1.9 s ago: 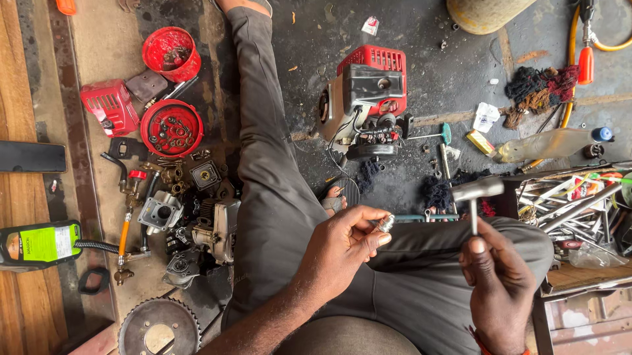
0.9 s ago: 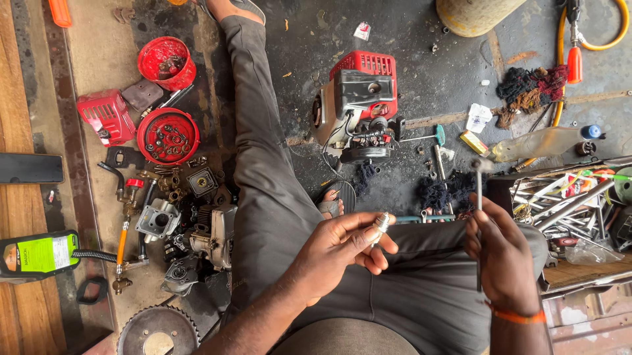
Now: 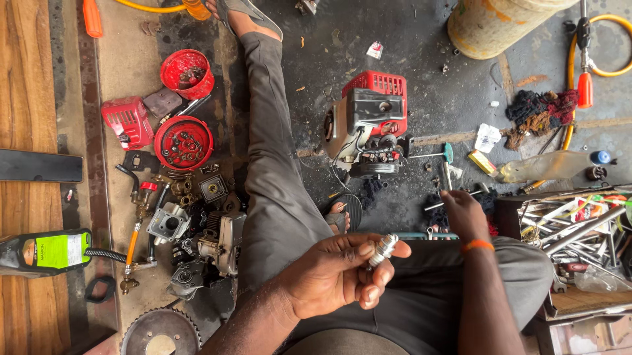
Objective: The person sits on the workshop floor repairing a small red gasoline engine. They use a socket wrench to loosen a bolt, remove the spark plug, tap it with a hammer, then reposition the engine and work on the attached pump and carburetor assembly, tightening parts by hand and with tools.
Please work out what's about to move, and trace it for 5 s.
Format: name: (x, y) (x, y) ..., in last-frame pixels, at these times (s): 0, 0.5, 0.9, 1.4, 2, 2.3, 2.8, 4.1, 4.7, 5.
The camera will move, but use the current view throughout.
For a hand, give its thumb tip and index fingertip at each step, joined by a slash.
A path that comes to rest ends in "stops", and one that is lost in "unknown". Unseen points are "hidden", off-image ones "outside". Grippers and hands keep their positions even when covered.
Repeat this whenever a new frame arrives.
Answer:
spark plug: (382, 250) (388, 258) (399, 269) (431, 322) (401, 211) (402, 208) (412, 213) (399, 125) stops
left hand: (367, 245)/(402, 252) (371, 249)/(407, 260) (380, 259)/(413, 272) (401, 293)/(427, 303) (400, 219)/(401, 203) (403, 210)/(406, 198) (380, 135)/(383, 80) (383, 141)/(373, 82) stops
right hand: (443, 193)/(454, 192) (507, 258)/(563, 260) (502, 258)/(559, 261) (502, 260)/(559, 263) (405, 253)/(422, 222) (399, 230)/(415, 206) (426, 225)/(417, 212) (397, 134)/(405, 126) (396, 132)/(409, 129) (397, 126)/(411, 129)

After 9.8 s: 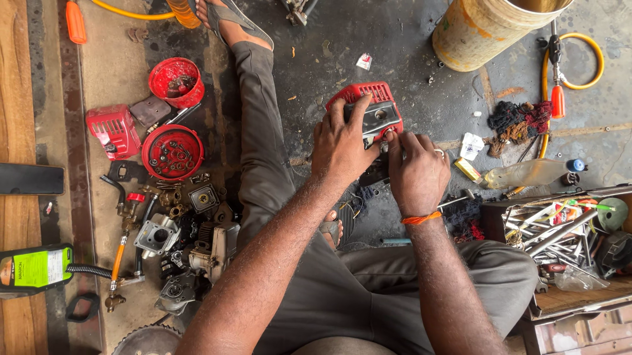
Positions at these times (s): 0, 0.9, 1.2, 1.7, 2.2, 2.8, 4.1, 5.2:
spark plug: (390, 134) (391, 136) hidden hidden hidden hidden hidden (380, 143)
left hand: (377, 145)/(365, 94) (377, 145)/(365, 94) (378, 143)/(366, 93) (371, 144)/(367, 94) (366, 146)/(363, 96) (365, 147)/(361, 95) (367, 146)/(360, 95) (363, 152)/(372, 103)
right hand: (389, 136)/(400, 143) (386, 137)/(400, 138) (385, 137)/(398, 141) (386, 137)/(396, 142) (383, 136)/(394, 145) (385, 135)/(394, 144) (382, 137)/(393, 142) (403, 173)/(416, 173)

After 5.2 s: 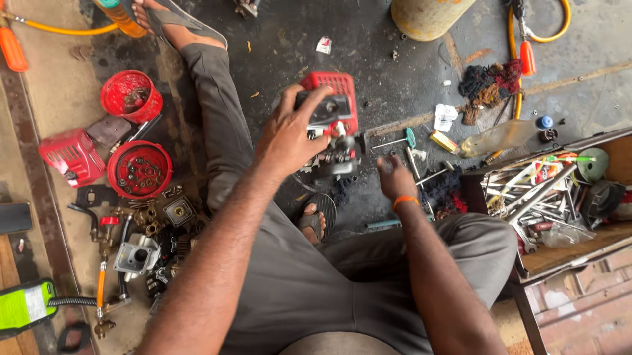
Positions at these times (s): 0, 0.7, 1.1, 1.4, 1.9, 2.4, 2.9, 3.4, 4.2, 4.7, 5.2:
T-shaped metal socket wrench: (431, 177) (413, 168) (472, 180) (418, 169) (350, 156) (342, 127) (323, 126) (364, 129) (412, 97) (377, 87) (385, 110)
left hand: (327, 140)/(326, 89) (332, 145)/(329, 87) (333, 134)/(331, 83) (338, 135)/(333, 83) (343, 137)/(335, 81) (351, 132)/(333, 80) (358, 153)/(332, 85) (354, 159)/(333, 85) (361, 184)/(368, 126) (356, 171)/(351, 119) (367, 167)/(360, 123)
right hand: (378, 154)/(392, 152) (426, 160)/(421, 156) (446, 194)/(429, 187) (432, 180)/(419, 176) (390, 161)/(390, 149) (389, 121)/(383, 119) (364, 114)/(373, 90) (371, 130)/(395, 116) unknown

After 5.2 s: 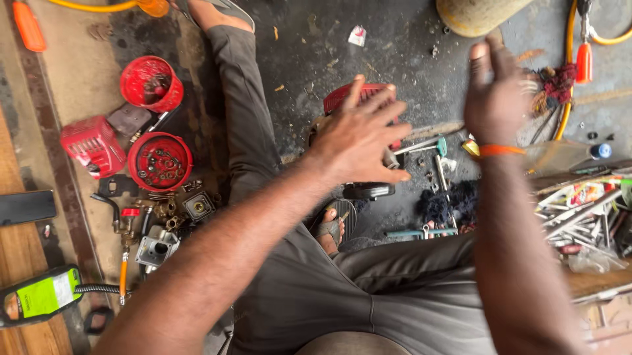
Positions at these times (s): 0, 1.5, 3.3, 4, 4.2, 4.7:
T-shaped metal socket wrench: (439, 135) (414, 138) hidden (504, 117) (427, 202) (416, 152)
left hand: (402, 183)/(399, 133) (406, 167)/(402, 111) (423, 160)/(406, 123) (393, 85)/(392, 79) (387, 79)/(383, 75) (384, 79)/(380, 77)
right hand: (471, 63)/(494, 59) (418, 137)/(446, 123) unknown

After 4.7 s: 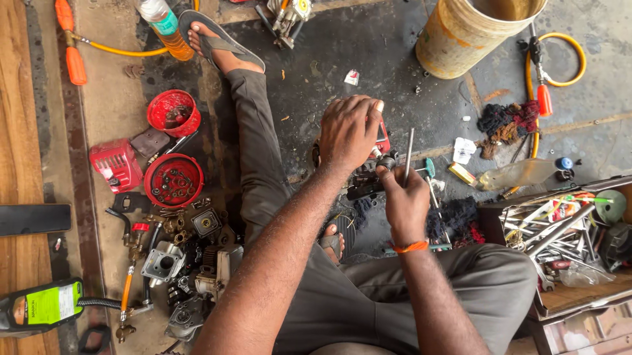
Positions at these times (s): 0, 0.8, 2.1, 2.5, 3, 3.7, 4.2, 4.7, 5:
T-shaped metal socket wrench: (407, 168) (409, 159) (424, 192) (423, 188) (477, 192) (502, 184) (458, 175) (391, 206) (389, 211)
left hand: (377, 105)/(374, 105) (366, 111)/(363, 101) (393, 140)/(362, 90) (395, 100)/(370, 90) (387, 96)/(370, 91) (383, 98)/(368, 92) (383, 98)/(367, 90) (376, 115)/(360, 96) (386, 163)/(380, 113)
right hand: (381, 167)/(389, 183) (379, 168)/(385, 175) (424, 231)/(409, 230) (432, 220)/(425, 219) (437, 221)/(435, 217) (450, 221)/(439, 223) (444, 209)/(436, 207) (394, 207)/(398, 209) (392, 205)/(399, 205)

